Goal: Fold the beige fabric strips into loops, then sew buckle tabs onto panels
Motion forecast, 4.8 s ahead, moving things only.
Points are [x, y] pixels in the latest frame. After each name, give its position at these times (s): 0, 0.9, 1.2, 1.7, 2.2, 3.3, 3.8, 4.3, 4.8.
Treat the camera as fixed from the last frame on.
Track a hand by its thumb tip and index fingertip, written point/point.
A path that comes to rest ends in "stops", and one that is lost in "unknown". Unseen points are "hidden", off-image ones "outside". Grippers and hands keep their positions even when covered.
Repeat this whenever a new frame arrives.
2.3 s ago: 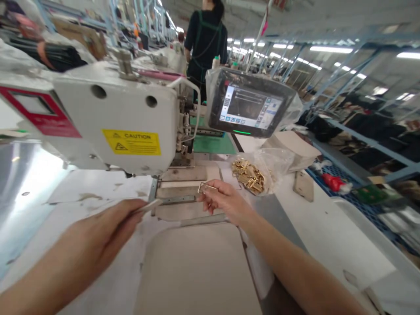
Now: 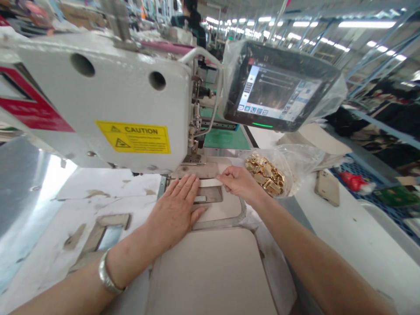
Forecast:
narrow beige fabric strip: [205, 183] [206, 180] [211, 181] [212, 182] [212, 180] [213, 180] [213, 181] [212, 182] [207, 182]
left hand: [203, 206]/[198, 182] [202, 205]/[202, 184] [206, 205]/[208, 185] [208, 205]/[208, 185] [209, 205]/[208, 184] [210, 207]/[208, 184] [210, 207]/[207, 183] [208, 205]/[208, 184] [201, 205]/[202, 187]

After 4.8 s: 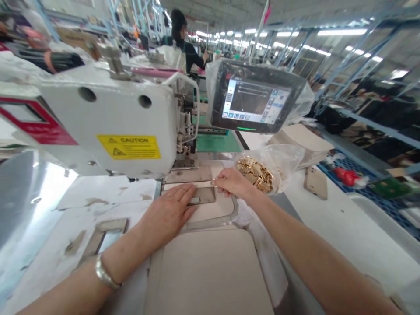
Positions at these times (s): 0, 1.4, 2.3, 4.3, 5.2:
narrow beige fabric strip: [200, 185] [172, 186] [164, 182] hidden hidden
gold metal buckle: [215, 182] [198, 186] [189, 182] hidden hidden
rounded beige fabric panel: [207, 207] [178, 211] [168, 206] outside hidden
rounded beige fabric panel: [209, 274] [209, 274] [209, 274] [243, 286] [211, 203]
left hand: [195, 206]/[195, 189] [153, 208]/[146, 203] [147, 207]/[137, 197] [202, 253]/[209, 254] [190, 271]/[196, 233]
right hand: [213, 183]/[217, 185] [195, 186]/[200, 188] [185, 183]/[188, 184] outside [235, 176]/[232, 177]

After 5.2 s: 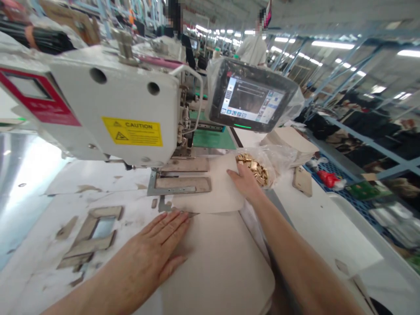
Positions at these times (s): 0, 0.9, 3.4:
rounded beige fabric panel: [207, 192] [196, 192] [192, 192]
left hand: [184, 254]/[191, 221] [176, 245]/[173, 212] [168, 240]/[173, 228]
right hand: [229, 171]/[226, 172] [212, 168]/[210, 168] [215, 192]/[216, 177]

